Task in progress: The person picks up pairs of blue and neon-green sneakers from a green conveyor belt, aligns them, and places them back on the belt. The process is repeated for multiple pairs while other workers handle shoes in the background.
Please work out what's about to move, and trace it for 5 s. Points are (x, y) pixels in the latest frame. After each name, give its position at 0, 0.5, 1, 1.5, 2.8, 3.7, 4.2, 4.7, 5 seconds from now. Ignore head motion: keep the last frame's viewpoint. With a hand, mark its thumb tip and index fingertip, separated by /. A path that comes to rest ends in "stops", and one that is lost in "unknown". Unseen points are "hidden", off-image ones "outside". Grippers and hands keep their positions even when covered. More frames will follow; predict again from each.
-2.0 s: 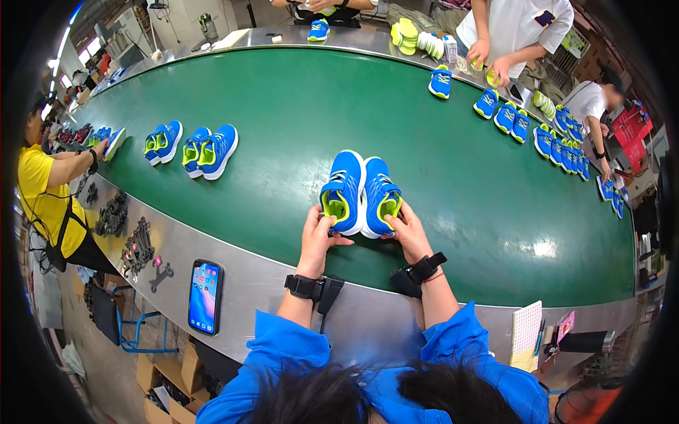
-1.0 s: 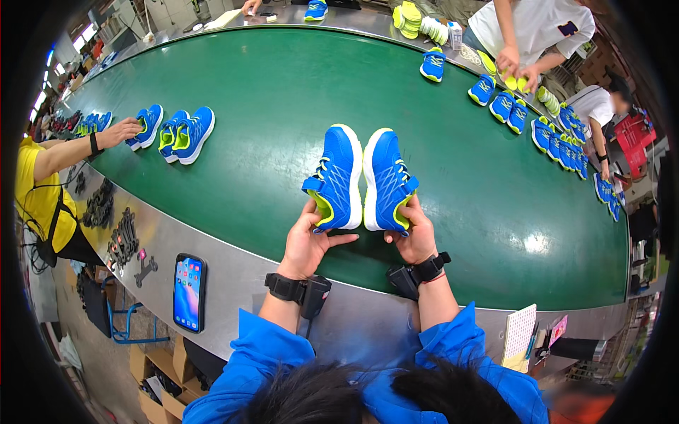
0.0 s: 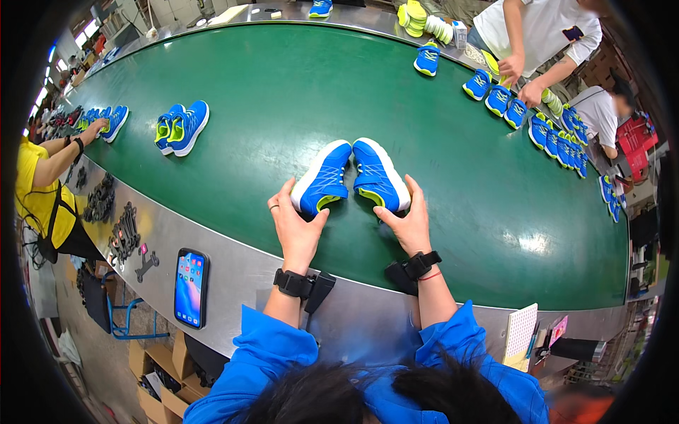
blue and neon-green sneaker: (321, 178) (337, 172) (322, 179) (284, 156) (187, 121) stops
blue and neon-green sneaker: (380, 175) (375, 170) (357, 183) (321, 144) (215, 127) stops
blue and neon-green sneaker: hidden hidden hidden hidden (493, 96) (366, 220) (365, 210) (376, 196) (382, 194)
blue and neon-green sneaker: hidden hidden hidden hidden (475, 87) (411, 226) (404, 212) (419, 200) (426, 198)
left hand: (324, 212)/(291, 179) (317, 194)/(319, 188) (299, 206)/(289, 189) (281, 202)/(273, 196) (306, 215)/(304, 212) (349, 206)/(349, 190) (363, 227)/(338, 197) (357, 216)/(365, 197) (364, 222)/(364, 190)
right hand: (377, 209)/(410, 177) (390, 200)/(388, 182) (383, 208)/(394, 185) (282, 179)/(293, 157) (478, 96)/(496, 101) (419, 193)/(404, 165) (412, 227)/(413, 208) (429, 228)/(411, 211) (433, 228)/(417, 206)

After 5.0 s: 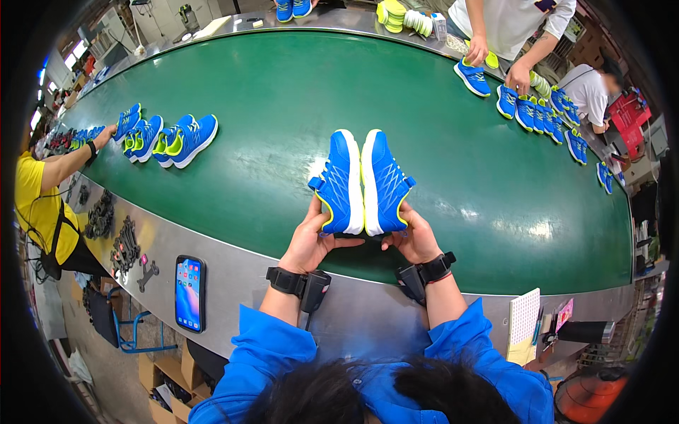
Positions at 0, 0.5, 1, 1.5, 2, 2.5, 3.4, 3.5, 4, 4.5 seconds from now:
blue and neon-green sneaker: (339, 183) (333, 177) (333, 179) (331, 177) (337, 175) (329, 179) (206, 132) stops
blue and neon-green sneaker: (385, 183) (400, 180) (384, 181) (382, 182) (379, 176) (362, 197) (232, 134) stops
left hand: (331, 212)/(331, 183) (317, 212)/(307, 171) (330, 213)/(306, 178) (320, 199)/(313, 185) (320, 196)/(325, 189) (361, 236)/(351, 214) (295, 153)/(289, 141) (353, 170)/(351, 164) (367, 189)/(364, 188) (372, 194)/(369, 193)
right hand: (399, 212)/(383, 193) (416, 199)/(420, 170) (386, 211)/(405, 178) (400, 201)/(403, 183) (399, 207)/(391, 190) (406, 202)/(400, 201) (393, 208)/(387, 207) (396, 208)/(389, 206) (437, 118)/(438, 110) (451, 82)/(457, 73)

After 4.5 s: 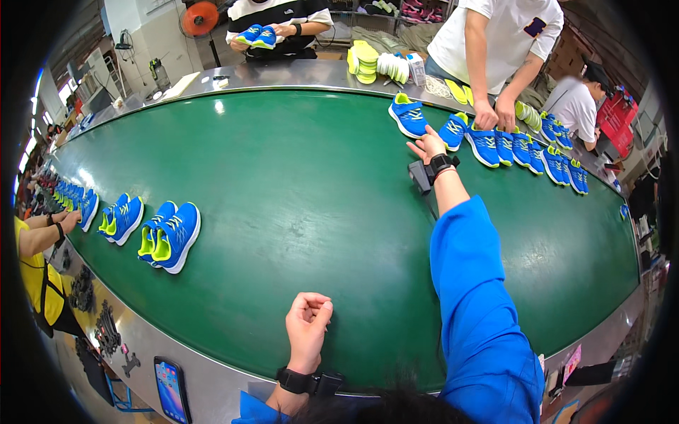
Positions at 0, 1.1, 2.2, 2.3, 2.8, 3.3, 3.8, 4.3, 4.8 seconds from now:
blue and neon-green sneaker: (453, 131) (453, 131) (331, 257) (331, 256) (327, 257) (323, 265) (341, 254) (331, 270) (305, 241)
blue and neon-green sneaker: (408, 117) (408, 117) (394, 253) (395, 253) (389, 250) (382, 254) (392, 241) (370, 269) (345, 263)
left hand: (330, 301)/(326, 301) (286, 277)/(275, 257) (316, 297)/(308, 263) (315, 298)/(305, 261) (327, 300)/(305, 268) (330, 303)/(294, 267) (321, 289)/(322, 265) (322, 303)/(320, 281) (333, 307)/(318, 287)
right hand: (421, 138)/(428, 126) (401, 285)/(407, 276) (410, 294)/(417, 258) (411, 296)/(426, 253) (392, 296)/(415, 262) (378, 303)/(412, 259) (416, 287)/(406, 265) (397, 293)/(401, 277) (407, 282)/(406, 274)

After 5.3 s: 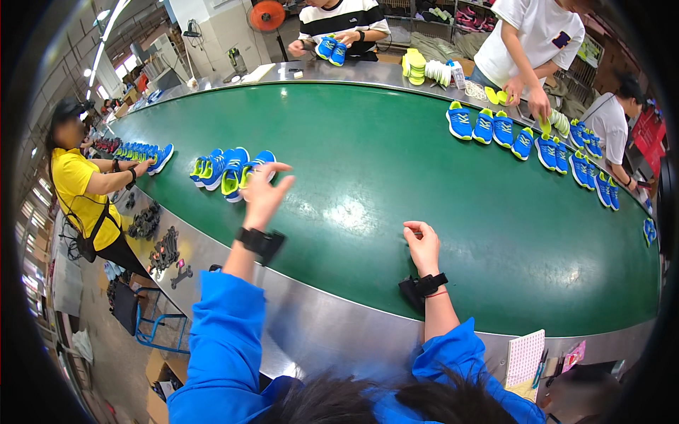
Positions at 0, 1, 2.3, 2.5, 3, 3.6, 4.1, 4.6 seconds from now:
blue and neon-green sneaker: (484, 126) (483, 122) (377, 209) (392, 210) (399, 197) (391, 207) (399, 206) (387, 215)
blue and neon-green sneaker: (459, 121) (456, 118) (412, 222) (426, 216) (440, 204) (438, 213) (437, 204) (419, 219)
left hand: (292, 180)/(286, 170) (388, 227)/(389, 229) (368, 227)/(368, 206) (382, 232)/(390, 216) (387, 230)/(379, 192) (386, 232)/(372, 203) (381, 212)/(382, 206) (358, 214)/(360, 217)
right hand: (407, 229)/(407, 225) (466, 132)/(484, 128) (424, 238)/(418, 232) (438, 236)/(425, 229) (450, 228)/(458, 203) (434, 237)/(454, 216) (459, 223)/(450, 212) (437, 237)/(447, 224)

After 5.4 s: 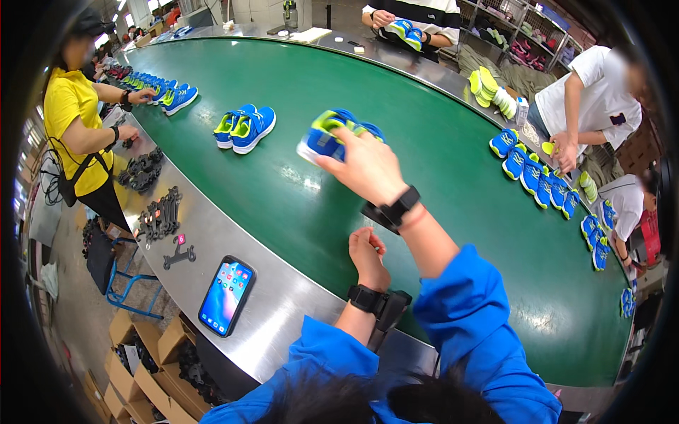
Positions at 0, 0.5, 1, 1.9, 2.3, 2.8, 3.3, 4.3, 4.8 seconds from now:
blue and neon-green sneaker: (327, 136) (304, 130) stops
blue and neon-green sneaker: (366, 138) (325, 144) stops
blue and neon-green sneaker: (516, 161) (516, 161) (512, 159) (481, 168) (472, 253) (462, 248) (471, 251) (467, 250) (465, 247)
blue and neon-green sneaker: (504, 143) (504, 143) (501, 138) (467, 197) (499, 274) (486, 268) (504, 266) (512, 254) (504, 259)
left hand: (366, 230)/(369, 229) (376, 229)/(379, 230) (401, 244)/(405, 247) (402, 237)/(406, 241) (455, 253)/(448, 239) (455, 262)/(443, 246) (458, 271)/(465, 261) (453, 271)/(453, 234) (456, 272)/(451, 243)
right hand: (322, 161)/(335, 136) (448, 158)/(450, 150) (489, 147)/(498, 143) (493, 202)/(493, 189) (520, 243)/(520, 221) (484, 279)/(492, 271) (498, 285)/(490, 271) (499, 280)/(523, 264) (491, 281)/(519, 266)

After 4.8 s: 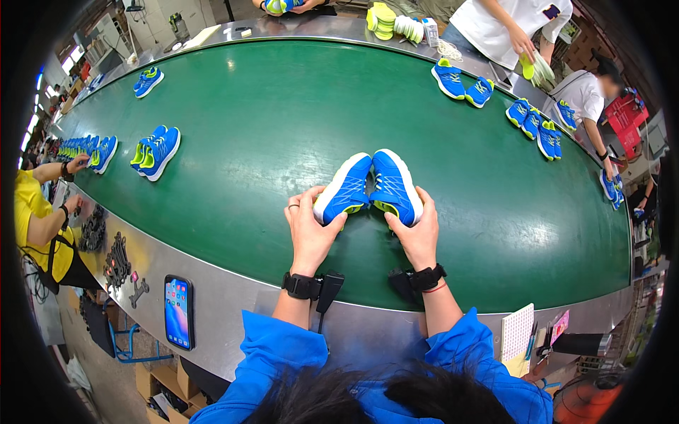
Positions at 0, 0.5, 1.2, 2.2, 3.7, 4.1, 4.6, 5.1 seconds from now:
blue and neon-green sneaker: (343, 189) (343, 184) (315, 185) (137, 168) stops
blue and neon-green sneaker: (395, 187) (383, 187) (354, 175) (165, 160) stops
blue and neon-green sneaker: (480, 92) (480, 92) (480, 92) (480, 92) (368, 209) (366, 197) (370, 185) (367, 193)
blue and neon-green sneaker: (448, 79) (448, 79) (448, 79) (448, 79) (388, 244) (415, 223) (441, 211) (445, 208)
left hand: (340, 217)/(321, 190) (332, 201)/(329, 192) (303, 218)/(292, 197) (297, 211)/(291, 203) (353, 229)/(346, 202) (350, 221)/(361, 207) (363, 229)/(351, 184) (360, 230)/(348, 185)
right hand: (389, 215)/(422, 189) (401, 208)/(398, 195) (326, 217)/(333, 198) (430, 101)/(433, 97) (390, 246)/(413, 230) (418, 231)/(403, 220) (434, 223)/(444, 187) (431, 230)/(453, 190)

